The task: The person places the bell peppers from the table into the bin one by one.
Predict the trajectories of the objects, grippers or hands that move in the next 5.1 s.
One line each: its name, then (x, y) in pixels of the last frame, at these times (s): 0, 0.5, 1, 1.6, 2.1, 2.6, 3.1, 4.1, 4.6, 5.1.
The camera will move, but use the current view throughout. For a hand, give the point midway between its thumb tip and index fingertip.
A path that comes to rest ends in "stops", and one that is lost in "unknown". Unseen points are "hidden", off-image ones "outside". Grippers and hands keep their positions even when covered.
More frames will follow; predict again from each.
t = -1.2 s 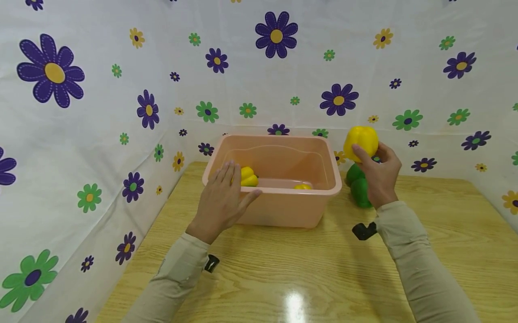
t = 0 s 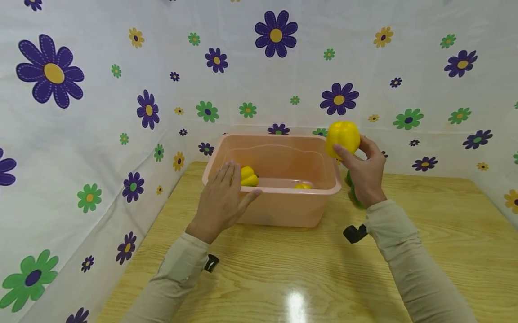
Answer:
yellow bell pepper: (342, 139) (335, 141) (327, 143) (275, 178) stops
green bell pepper: (356, 196) (356, 196) (356, 196) (356, 196) (356, 196) (356, 196) (356, 196) (356, 196) (367, 189) (366, 188)
right hand: (331, 140) (323, 141) (317, 143) (318, 145) (326, 142) (335, 141) (346, 151) (357, 179) (355, 184) (352, 187)

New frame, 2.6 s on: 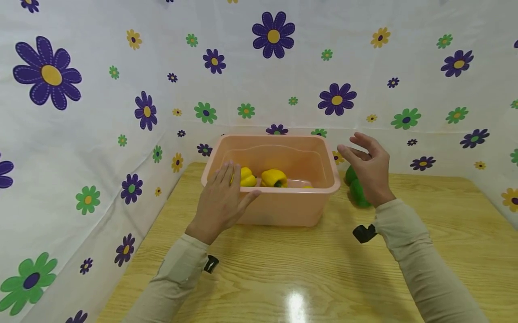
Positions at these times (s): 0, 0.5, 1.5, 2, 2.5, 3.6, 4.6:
green bell pepper: (359, 194) (359, 194) (359, 194) (364, 188) (363, 188) (362, 189) (365, 178)
right hand: (333, 141) (345, 151) (356, 179) (353, 183) (351, 187) (351, 189) (351, 174)

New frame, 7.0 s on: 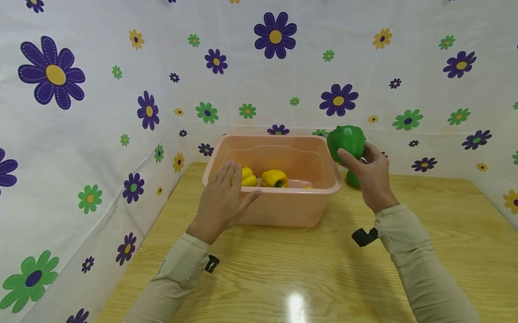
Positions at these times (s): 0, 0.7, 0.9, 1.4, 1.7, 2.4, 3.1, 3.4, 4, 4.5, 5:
green bell pepper: (346, 144) (341, 146) (340, 146) (336, 145) (297, 179) stops
green bell pepper: (353, 179) (353, 179) (353, 179) (353, 179) (353, 179) (353, 179) (353, 179) (353, 179) (358, 170) stops
right hand: (331, 146) (329, 146) (329, 146) (328, 146) (331, 146) (339, 146) (360, 149) (359, 156) (353, 170) (348, 171) (348, 172)

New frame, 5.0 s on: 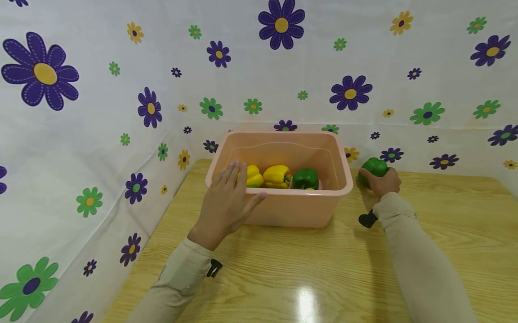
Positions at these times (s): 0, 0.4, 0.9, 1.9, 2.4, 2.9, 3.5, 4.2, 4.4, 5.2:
green bell pepper: (373, 170) (373, 173) (375, 181) (381, 151) (369, 133) (352, 133) (342, 134) (302, 192) stops
pink plastic bin: (280, 180) (280, 180) (280, 180) (280, 180) (280, 180) (280, 180) (280, 180) (280, 180) (280, 180) (299, 182)
right hand: (360, 170) (359, 172) (360, 176) (366, 145) (356, 128) (340, 127) (331, 128) (336, 127) (335, 127) (333, 157)

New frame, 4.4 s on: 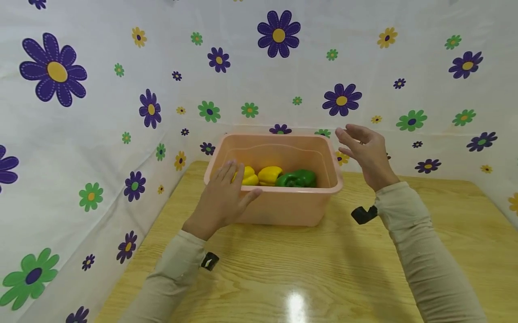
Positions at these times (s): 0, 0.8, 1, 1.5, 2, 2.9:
pink plastic bin: (274, 180) (294, 182) (311, 182) (331, 181) (330, 181) hidden
left hand: (243, 175) (245, 154) (261, 155) (282, 153) unknown
right hand: (327, 131) (325, 159) (340, 159) (357, 157) (359, 156) unknown

